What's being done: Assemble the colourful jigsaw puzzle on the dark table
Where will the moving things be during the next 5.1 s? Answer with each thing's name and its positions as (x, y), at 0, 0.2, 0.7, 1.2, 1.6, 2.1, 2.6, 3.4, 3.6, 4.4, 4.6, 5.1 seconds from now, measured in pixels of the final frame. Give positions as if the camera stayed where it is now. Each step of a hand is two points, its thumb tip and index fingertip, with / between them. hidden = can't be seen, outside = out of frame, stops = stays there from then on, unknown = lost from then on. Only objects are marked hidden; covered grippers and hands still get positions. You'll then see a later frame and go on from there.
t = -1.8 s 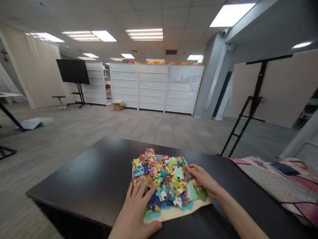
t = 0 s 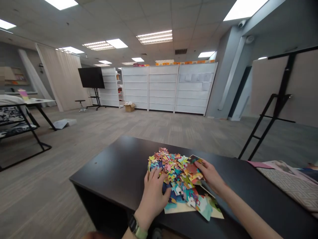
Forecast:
pile of colourful jigsaw pieces: (179, 178) (176, 179) (172, 174) (175, 173) (177, 169) (173, 167) (173, 167) (172, 167) (172, 167) (174, 170) (172, 170) (173, 172)
left hand: (165, 184)/(168, 175) (158, 179)/(159, 171) (164, 197)/(160, 174) (168, 202)/(165, 175) (158, 180)/(158, 171) (162, 184)/(157, 170) (159, 173)/(160, 171) (170, 178)/(167, 170) (166, 185)/(159, 171) (152, 159)/(153, 158) (151, 161)/(151, 157) (150, 168)/(151, 156)
right hand: (193, 161)/(192, 161) (186, 162)/(190, 167) (183, 193)/(177, 177) (180, 213)/(172, 186) (180, 192)/(180, 195) (179, 185)/(176, 188) (184, 181)/(178, 181) (185, 177)/(182, 171) (188, 171)/(187, 166) (186, 178)/(178, 173) (183, 185)/(174, 180) (187, 168)/(183, 165)

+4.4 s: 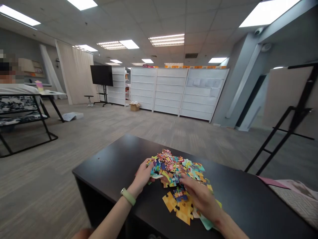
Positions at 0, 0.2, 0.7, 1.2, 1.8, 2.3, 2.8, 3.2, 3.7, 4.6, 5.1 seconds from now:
pile of colourful jigsaw pieces: (177, 176) (176, 176) (176, 179) (179, 181) (178, 177) (181, 182) (180, 186) (177, 182) (178, 181) (182, 178) (182, 177)
left hand: (155, 162)/(156, 160) (154, 164)/(154, 160) (152, 170)/(154, 158) (168, 185)/(172, 178) (171, 203)/(181, 197) (177, 214)/(189, 208) (174, 206)/(177, 191) (170, 203)/(179, 191) (171, 202)/(177, 194) (174, 205)/(178, 198) (180, 200)/(180, 190)
right hand: (190, 187)/(182, 180) (186, 194)/(177, 188) (191, 176)/(187, 172) (189, 187)/(182, 177) (215, 226)/(203, 209) outside/(199, 238) unknown

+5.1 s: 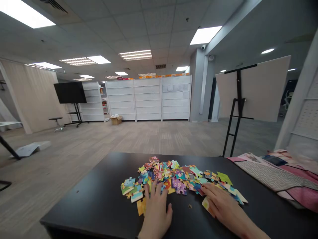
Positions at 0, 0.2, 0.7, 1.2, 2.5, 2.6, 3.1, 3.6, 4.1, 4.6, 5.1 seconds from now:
pile of colourful jigsaw pieces: (170, 179) (170, 179) (168, 182) (168, 185) (169, 183) (168, 183) (163, 181) (162, 182) (159, 183) (157, 184) (160, 182)
left hand: (171, 204)/(170, 193) (186, 200)/(184, 188) (185, 201)/(180, 191) (187, 202)/(191, 203) (208, 214)/(202, 189) (207, 214)/(198, 188) (191, 206)/(181, 191) (183, 205)/(180, 191) (195, 213)/(180, 190) (194, 214)/(183, 192) (183, 222)/(171, 197)
right hand: (211, 201)/(199, 189) (203, 195)/(198, 184) (184, 171)/(185, 168) (179, 176)/(181, 175) (185, 173)/(185, 172) (186, 171)/(187, 172) (167, 175)/(173, 178) (166, 178)/(169, 181) (165, 185)/(167, 179) (164, 183)/(170, 183) (175, 176)/(177, 175)

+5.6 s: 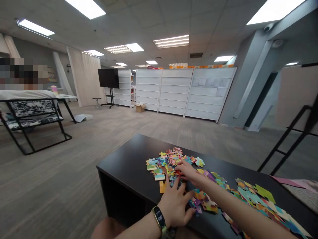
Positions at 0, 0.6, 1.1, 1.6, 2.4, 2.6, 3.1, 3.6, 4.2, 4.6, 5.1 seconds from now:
pile of colourful jigsaw pieces: (186, 176) (198, 181) (199, 180) (203, 184) (207, 184) (209, 185) (209, 184) (209, 186) (208, 184) (211, 183) (208, 187)
left hand: (199, 212)/(196, 192) (192, 206)/(181, 181) (191, 202)/(194, 182) (194, 196)/(189, 173) (162, 160)/(166, 159) (160, 159)/(164, 158) (169, 179)/(173, 171) (187, 197)/(190, 186) (187, 200)/(192, 195) (188, 194)/(191, 196) (178, 180)/(179, 176)
right hand: (175, 166)/(175, 166) (177, 171)/(174, 167) (181, 167)/(181, 164) (213, 184)/(208, 178) (205, 194)/(202, 187) (189, 190)/(190, 178) (191, 176)/(188, 172) (199, 197)/(193, 190) (203, 197)/(198, 185) (197, 199)/(191, 193) (202, 201)/(197, 192)

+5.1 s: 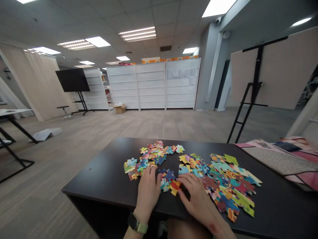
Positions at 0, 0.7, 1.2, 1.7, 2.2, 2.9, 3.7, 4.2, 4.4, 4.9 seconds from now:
pile of colourful jigsaw pieces: (186, 171) (179, 170) (177, 169) (173, 169) (176, 169) (173, 167) stops
lime green corner jigsaw piece: (231, 159) (231, 159) (231, 159) (231, 159) (231, 159) (228, 156) (230, 156) (231, 160) (238, 155) (229, 164)
yellow jigsaw piece: hidden hidden (206, 217) (210, 226) (196, 196) (192, 195) hidden hidden hidden hidden
left hand: (159, 174)/(160, 170) (169, 192)/(173, 177) (167, 189)/(167, 172) (206, 225)/(218, 223) (189, 201)/(197, 187) (187, 200)/(189, 181) unknown
right hand: (183, 186)/(177, 180) (184, 185)/(178, 170) (209, 189)/(213, 171) (211, 165)/(211, 155) (222, 175)/(218, 166) (222, 159)/(215, 149) (235, 153)/(232, 153) (230, 163)/(227, 155) (233, 158)/(230, 156) (202, 163)/(200, 162)

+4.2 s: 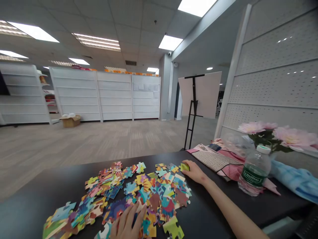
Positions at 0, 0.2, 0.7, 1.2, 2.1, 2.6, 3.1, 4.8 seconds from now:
pile of colourful jigsaw pieces: (130, 194) (130, 194) (130, 193) (130, 195) (130, 197) (130, 197) (129, 197) (143, 189)
lime green corner jigsaw piece: (185, 167) (188, 162) (182, 172) (182, 172) hidden hidden hidden hidden
right hand: (184, 170)/(182, 162) (185, 166)/(184, 163) (161, 178)/(160, 177) (162, 182)/(158, 178) (173, 165)/(168, 166) (167, 175)/(163, 174) (174, 193)/(168, 184) (169, 200)/(164, 182)

